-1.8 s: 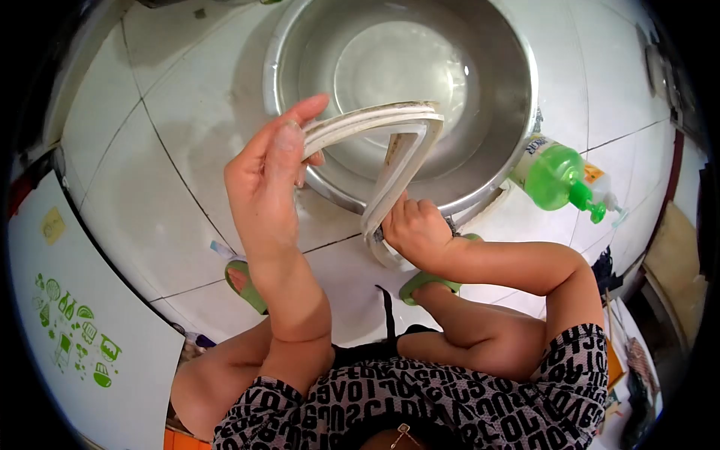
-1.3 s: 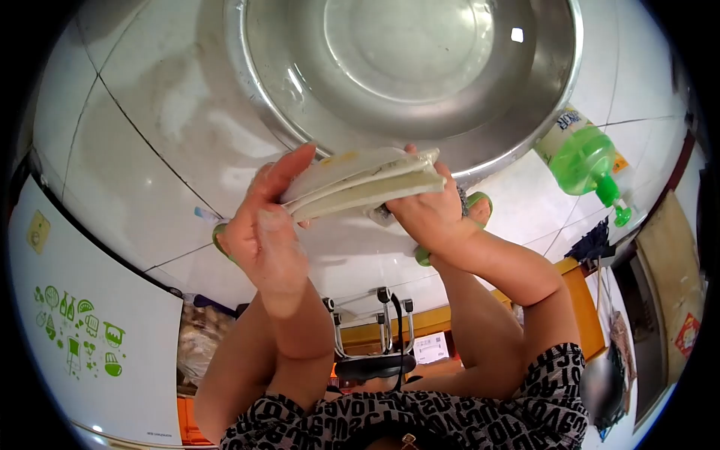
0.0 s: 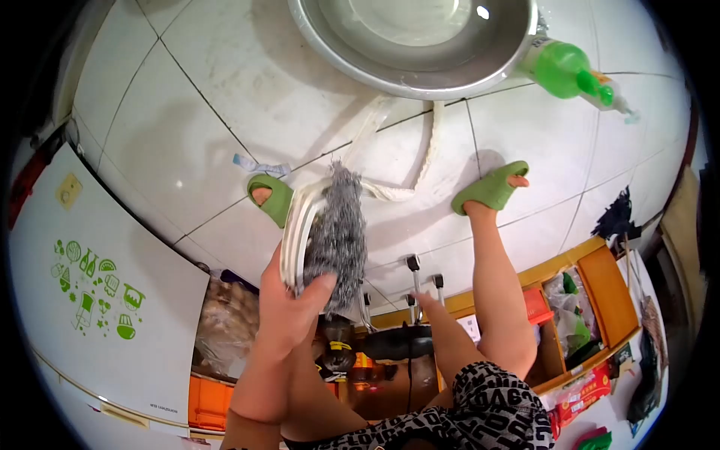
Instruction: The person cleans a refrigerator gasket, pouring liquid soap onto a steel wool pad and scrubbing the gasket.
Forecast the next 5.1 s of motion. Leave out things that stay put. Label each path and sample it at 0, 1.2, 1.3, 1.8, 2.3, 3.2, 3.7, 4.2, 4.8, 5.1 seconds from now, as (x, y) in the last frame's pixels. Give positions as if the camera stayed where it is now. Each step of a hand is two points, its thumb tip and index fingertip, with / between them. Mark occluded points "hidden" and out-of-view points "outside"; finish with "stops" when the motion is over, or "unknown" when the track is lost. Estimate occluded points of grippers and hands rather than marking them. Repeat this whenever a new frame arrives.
white refrigerator gasket: (309, 202) (529, 216) (531, 260) hidden hidden (653, 224) (616, 263) (613, 310) (635, 351) (633, 331)
gray steel wool pad: (339, 238) (505, 249) (528, 277) outside hidden (678, 211) hidden hidden hidden (638, 328)
left hand: (333, 276)/(316, 231) (488, 260)/(491, 196) (495, 308)/(507, 247) unknown
right hand: (482, 180)/(479, 185) (568, 253)/(532, 212) (546, 288)/(535, 238) outside unknown

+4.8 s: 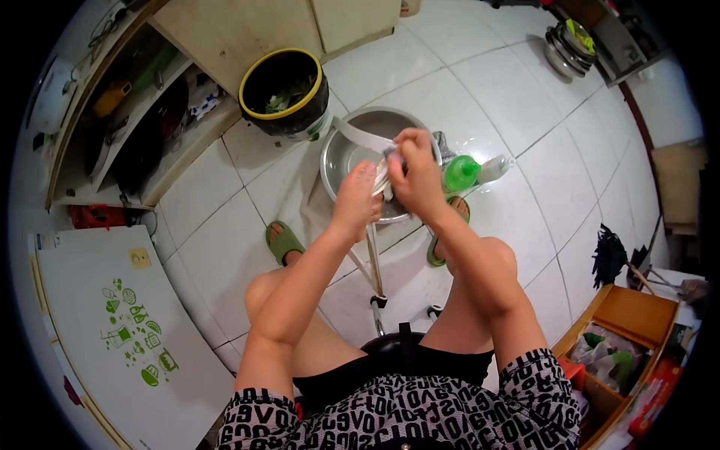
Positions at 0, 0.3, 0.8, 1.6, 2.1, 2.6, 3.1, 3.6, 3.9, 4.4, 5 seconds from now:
white refrigerator gasket: (380, 182) (379, 182) (360, 176) (370, 176) (369, 177) (377, 188) (370, 180) (368, 173) (374, 185) (373, 185) (380, 198)
gray steel wool pad: (395, 171) (394, 185) (379, 189) (380, 189) (379, 185) (401, 193) (389, 201) (387, 211) (391, 204) stops
left hand: (374, 164)/(377, 178) (375, 163)/(379, 175) (357, 152)/(372, 155) (364, 164)/(378, 167) (360, 167)/(373, 175) (367, 168)/(381, 182) (360, 170)/(379, 177) (363, 173)/(383, 179) (363, 171)/(379, 186) (368, 174)/(386, 186) (372, 179)/(383, 197)
right hand: (394, 158)/(399, 156) (388, 155)/(396, 155) (368, 186)/(378, 182) (374, 184)/(382, 183) (373, 184)/(382, 180) (389, 153)/(391, 155) (378, 179)/(385, 170) (375, 192)/(381, 187) (385, 176)/(392, 175) (378, 173)/(386, 172) (378, 183)/(386, 182)

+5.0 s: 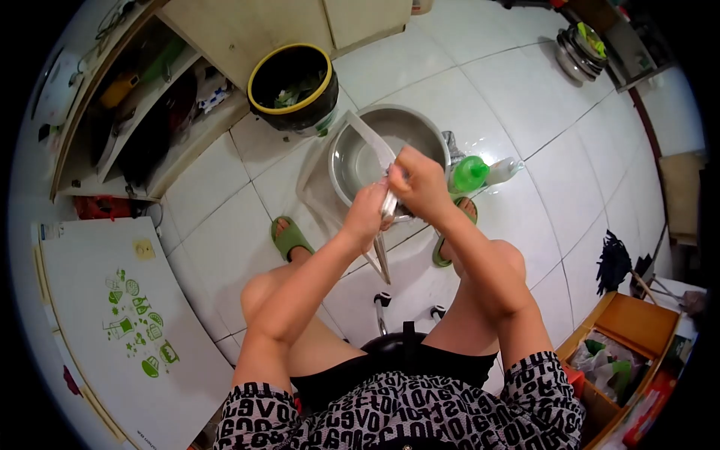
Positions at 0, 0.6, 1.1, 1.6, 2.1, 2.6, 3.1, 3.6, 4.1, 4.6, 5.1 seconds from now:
white refrigerator gasket: (388, 197) (382, 169) (384, 185) (388, 195) (357, 171) (389, 183) (381, 192) (369, 186) (379, 190) (373, 184) (386, 186)
gray steel wool pad: (402, 206) (399, 212) (397, 216) (407, 203) (409, 225) (408, 202) (404, 210) (383, 193) (392, 202) (388, 214) (402, 204)
left hand: (381, 177)/(391, 196) (378, 172)/(390, 188) (384, 179)/(394, 199) (386, 181)/(395, 202) (351, 154)/(363, 176) (376, 166)/(394, 171) (379, 164)/(386, 156) (366, 159)/(375, 169) (371, 177)/(384, 182) (369, 174)/(376, 181) (378, 177)/(386, 184)
right hand: (387, 182)/(395, 181) (381, 181)/(389, 181) (388, 180)/(392, 178) (393, 163)/(401, 165) (378, 187)/(380, 187) (391, 160)/(385, 169) (401, 157)/(387, 175) (379, 182)/(385, 179) (381, 169)/(391, 172) (378, 177)/(386, 182) (396, 157)/(402, 169)

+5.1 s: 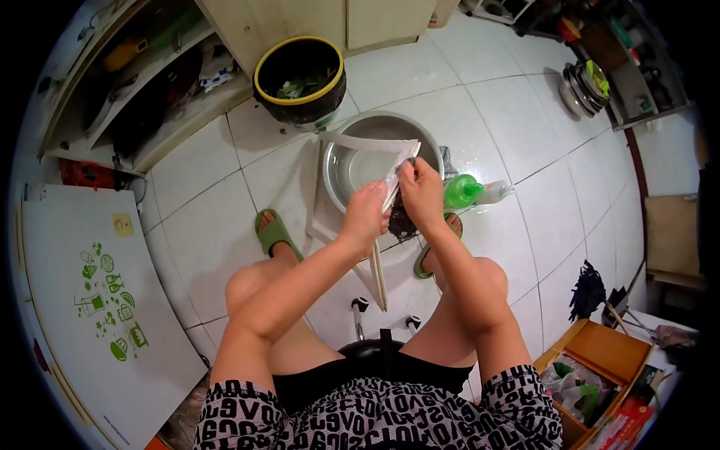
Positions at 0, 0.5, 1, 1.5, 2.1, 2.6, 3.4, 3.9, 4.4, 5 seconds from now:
gray steel wool pad: (402, 214) (393, 225) (390, 224) (387, 227) (387, 229) (400, 211) (401, 214) (397, 224) (399, 223) (400, 216)
right hand: (403, 167)/(406, 179) (396, 177)/(398, 187) (397, 176)/(399, 186) (394, 177)/(396, 185) (393, 179)/(396, 187) (411, 164)/(415, 183) (399, 173)/(403, 177) (396, 182)/(401, 191) (397, 180)/(403, 189) (402, 173)/(407, 182)

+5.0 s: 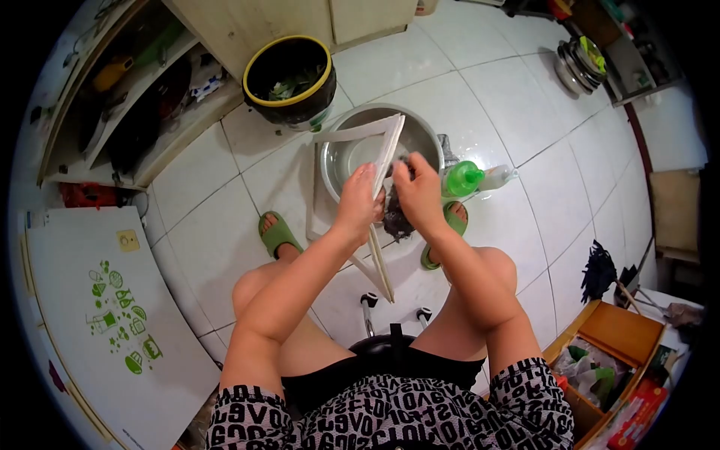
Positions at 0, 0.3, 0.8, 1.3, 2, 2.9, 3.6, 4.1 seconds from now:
white refrigerator gasket: (379, 183) (383, 198) (371, 201) (370, 204) (384, 194) (375, 195) (377, 199) (388, 195)
gray steel wool pad: (397, 210) (404, 205) (385, 204) (381, 198) (399, 193) (386, 190) (388, 199) (403, 204)
left hand: (372, 167)/(385, 174) (370, 169)/(388, 182) (365, 160)/(374, 167) (367, 166)/(378, 173) (378, 172)/(389, 175) (377, 168)/(388, 175) (378, 173)/(384, 184) (393, 169)/(400, 183)
right hand: (396, 166)/(402, 175) (398, 163)/(401, 162) (374, 202)/(381, 194) (376, 187)/(384, 186) (397, 158)/(405, 161) (382, 182)/(390, 183) (388, 171)/(397, 175) (401, 159)/(409, 166)

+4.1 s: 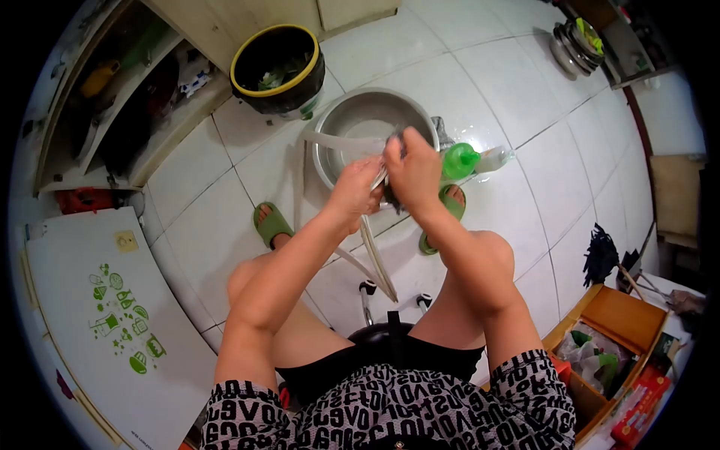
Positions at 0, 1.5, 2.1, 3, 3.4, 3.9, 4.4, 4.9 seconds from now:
white refrigerator gasket: (377, 180) (347, 178) (358, 172) (369, 182) (369, 183) (386, 188) (365, 183) (366, 185)
gray steel wool pad: (393, 189) (390, 240) (391, 201) (383, 201) (388, 209) (410, 185) (392, 202) (385, 203)
left hand: (381, 152)/(389, 167) (330, 121)/(352, 112) (349, 138)/(365, 152) (366, 152)/(381, 160) (371, 156)/(380, 169) (384, 169)/(392, 181) (367, 155)/(377, 169) (367, 161)/(376, 180)
right hand: (389, 141)/(397, 149) (346, 208)/(344, 214) (378, 164)/(382, 157) (370, 169)/(377, 168) (375, 171)/(383, 173) (396, 146)/(401, 146) (377, 167)/(382, 161) (372, 173)/(378, 173)

